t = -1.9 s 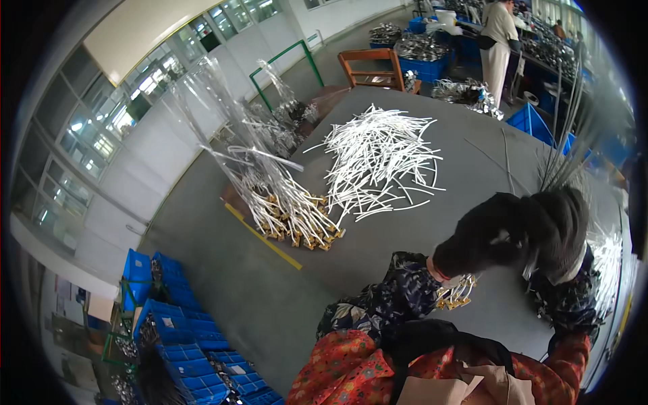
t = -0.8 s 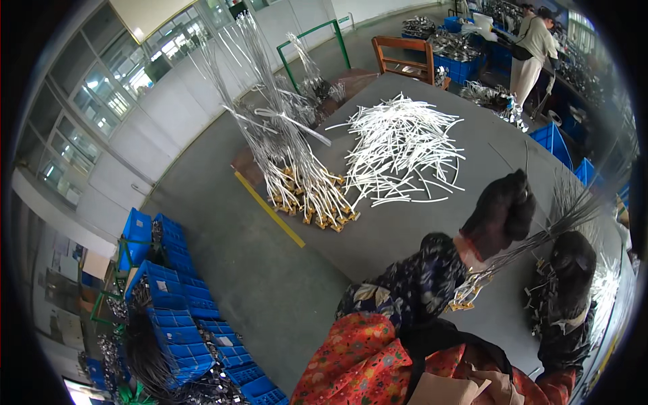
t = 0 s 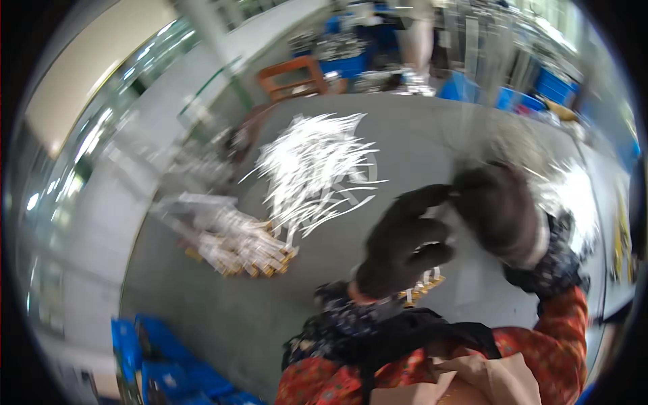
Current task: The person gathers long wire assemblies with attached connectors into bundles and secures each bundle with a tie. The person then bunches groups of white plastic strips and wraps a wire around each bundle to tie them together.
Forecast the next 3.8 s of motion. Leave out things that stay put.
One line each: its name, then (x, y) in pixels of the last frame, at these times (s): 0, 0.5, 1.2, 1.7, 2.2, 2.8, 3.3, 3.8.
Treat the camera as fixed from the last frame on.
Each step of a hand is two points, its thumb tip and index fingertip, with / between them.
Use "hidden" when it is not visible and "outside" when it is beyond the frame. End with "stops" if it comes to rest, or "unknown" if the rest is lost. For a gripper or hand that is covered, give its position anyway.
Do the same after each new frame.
bundle of wires with brass connectors: (453, 202) (453, 198) (439, 220) (233, 224) (231, 218) stops
bunch of white plastic strips: hidden hidden hidden hidden hidden (325, 163) (321, 168) (348, 185)
left hand: (449, 250)/(449, 233) (448, 203)/(451, 177) (445, 223)/(435, 204) (212, 212)/(222, 213) (375, 219)/(349, 200) (329, 183)/(311, 171) (333, 171)/(330, 165) (353, 177)/(352, 174)
right hand: (471, 217)/(472, 204) (477, 211)/(475, 186) (420, 268)/(422, 237) (424, 302)/(426, 290) (437, 292)/(436, 288) (435, 298)/(434, 299) (427, 293)/(425, 290) (422, 229)/(414, 229)

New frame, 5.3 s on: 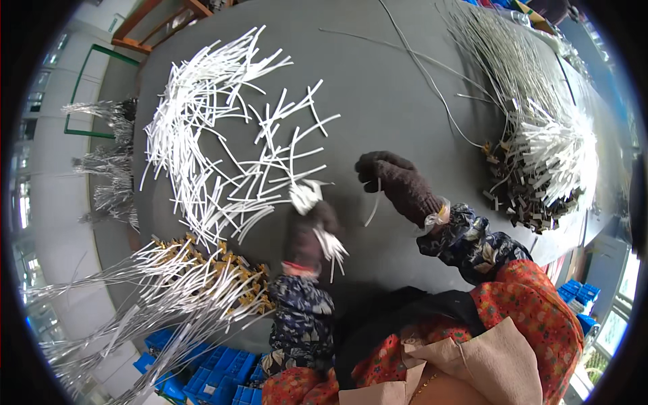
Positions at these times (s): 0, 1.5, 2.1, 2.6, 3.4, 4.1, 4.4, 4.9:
bunch of white plastic strips: (317, 223) (386, 250) (350, 234) (375, 220) (454, 231) (455, 197) (446, 288) (423, 237)
long wire with connector: (430, 81) (430, 81) (432, 103) (450, 192) (468, 314) (466, 331) (471, 294) (455, 227)
left hand: (323, 208)/(331, 208) (393, 240)/(393, 230) (367, 238)/(360, 243) (387, 222)/(392, 226) (470, 232)/(472, 223) (474, 194)/(470, 193) (453, 299)/(455, 291) (425, 252)/(420, 249)
right hand: (377, 173)/(362, 168) (451, 222)/(453, 214) (428, 169)/(436, 165) (413, 246)/(411, 240) (436, 344)/(433, 344) (438, 350)/(433, 346) (436, 336)/(430, 337) (430, 300)/(437, 273)

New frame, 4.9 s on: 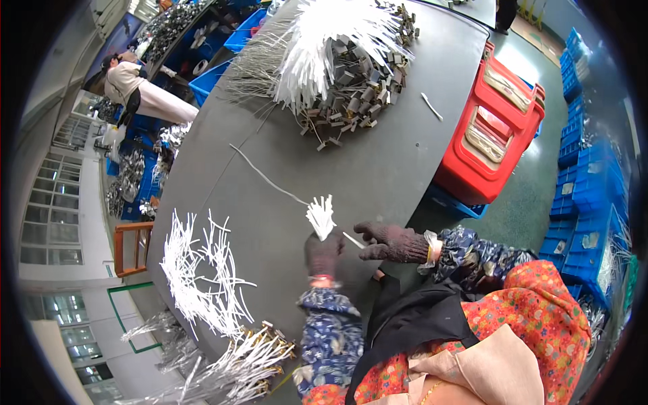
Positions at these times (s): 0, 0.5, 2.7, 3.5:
bunch of white plastic strips: (322, 223) (285, 234) (291, 239) (324, 203)
long wire with connector: (300, 200) (255, 203) stops
long wire with connector: hidden (322, 139) (277, 187) (277, 187)
left hand: (336, 229)/(334, 230) (293, 225)/(304, 226) (306, 241)/(307, 248) (334, 196)/(342, 195)
right hand: (364, 255)/(361, 231) (337, 202)/(332, 193) (329, 165)/(335, 159) (484, 289)/(490, 288)

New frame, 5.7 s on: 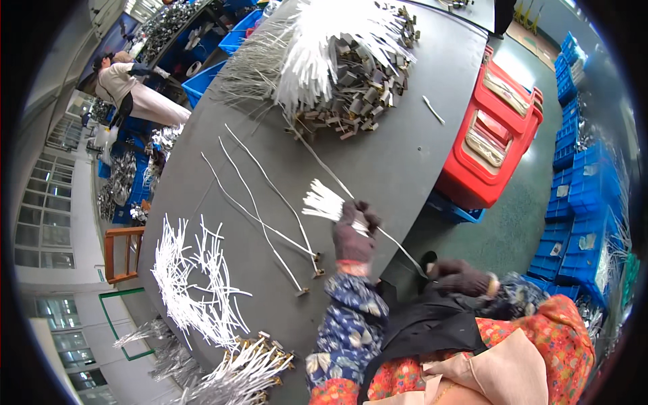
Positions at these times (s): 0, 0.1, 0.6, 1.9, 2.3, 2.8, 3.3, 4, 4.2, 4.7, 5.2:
bunch of white plastic strips: (335, 209) (303, 208) (254, 200) (263, 273) (330, 210) (252, 205) (286, 231) (321, 238) (287, 230) (224, 228) (228, 237)
long wire with connector: (354, 199) (377, 233) (384, 244) (258, 213) stops
long wire with connector: hidden hidden hidden (283, 174) (384, 232) (379, 229) (405, 216) (352, 235) (365, 255) (373, 261) (372, 269)
left hand: (345, 205)/(355, 205) (317, 196)/(325, 195) (270, 190)/(284, 189) (279, 269)/(288, 268) (341, 202)/(354, 203) (262, 191)/(273, 188) (288, 219)/(295, 212) (333, 228)/(341, 226) (294, 220)/(304, 220) (231, 211)/(238, 207) (236, 222)/(243, 218)
right hand: (429, 283)/(425, 277) (477, 295)/(477, 295) (482, 293)/(482, 293) (301, 208)/(306, 202) (479, 293)/(478, 291) (482, 295)/(480, 293) (479, 298)/(476, 298) (458, 303)/(454, 301) (474, 294)/(473, 293) (481, 294)/(483, 294) (482, 295)/(483, 296)

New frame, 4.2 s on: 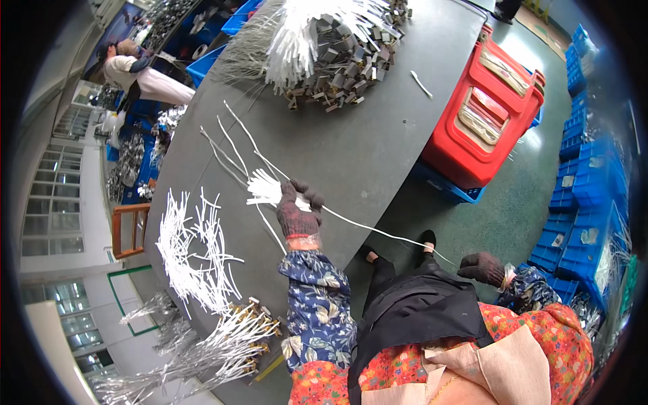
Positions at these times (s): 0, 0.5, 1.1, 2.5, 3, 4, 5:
bunch of white plastic strips: (277, 193) (219, 190) (222, 199) (253, 247) (329, 167) (344, 190) (303, 199)
long wire with connector: (349, 221) (355, 226) (353, 234) (272, 165) (272, 165) (272, 165) hidden
long wire with connector: hidden hidden hidden (269, 135) (349, 169) (365, 194) (253, 166)
long wire with connector: hidden hidden hidden hidden (286, 93) (286, 93) (296, 176)
left hand: (284, 183)/(294, 184) (226, 175)/(232, 171) (230, 184)/(237, 181) (266, 244)/(275, 247) (336, 159)/(349, 161) (353, 181)/(360, 180) (309, 190)/(319, 187)
right hand: (464, 274)/(464, 273) (472, 275)/(474, 276) (473, 277)/(474, 278) (294, 176)/(293, 170) (447, 273)/(443, 264) (465, 268)/(464, 266) (363, 218)/(365, 212)

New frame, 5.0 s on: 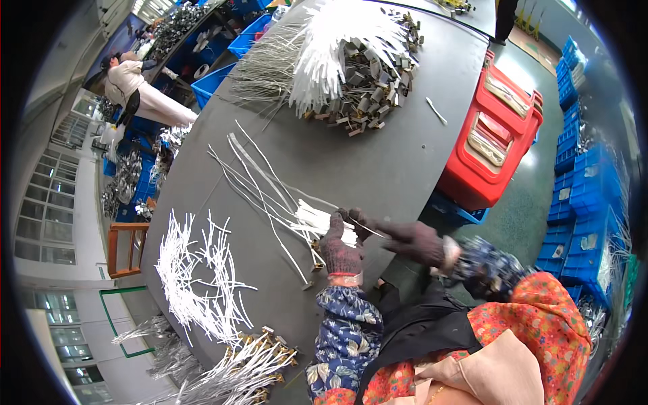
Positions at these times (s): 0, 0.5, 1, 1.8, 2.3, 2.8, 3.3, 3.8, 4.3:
bunch of white plastic strips: (326, 225) (267, 208) (275, 221) (342, 222) (351, 224) (289, 231) (315, 228) (351, 215) (269, 200)
long wire with connector: (319, 200) (392, 245) (391, 249) (374, 226) (316, 189) (283, 182) stops
long wire with connector: hidden hidden hidden hidden hidden hidden (334, 126) (392, 234) (398, 252)
left hand: (333, 216)/(342, 212) (273, 191)/(282, 188) (286, 206)/(293, 204) (360, 219)/(363, 219) (374, 229)/(369, 226) (304, 235)/(307, 237) (334, 222)/(341, 223) (360, 206)/(365, 205) (283, 182)/(288, 182)
right hand: (389, 243)/(389, 236) (485, 296)/(486, 299) (487, 292)/(490, 296) (459, 293)/(462, 290) (382, 248)/(383, 232) (379, 108)/(381, 86) (390, 173)/(395, 165) (480, 295)/(482, 295) (494, 291)/(495, 291)

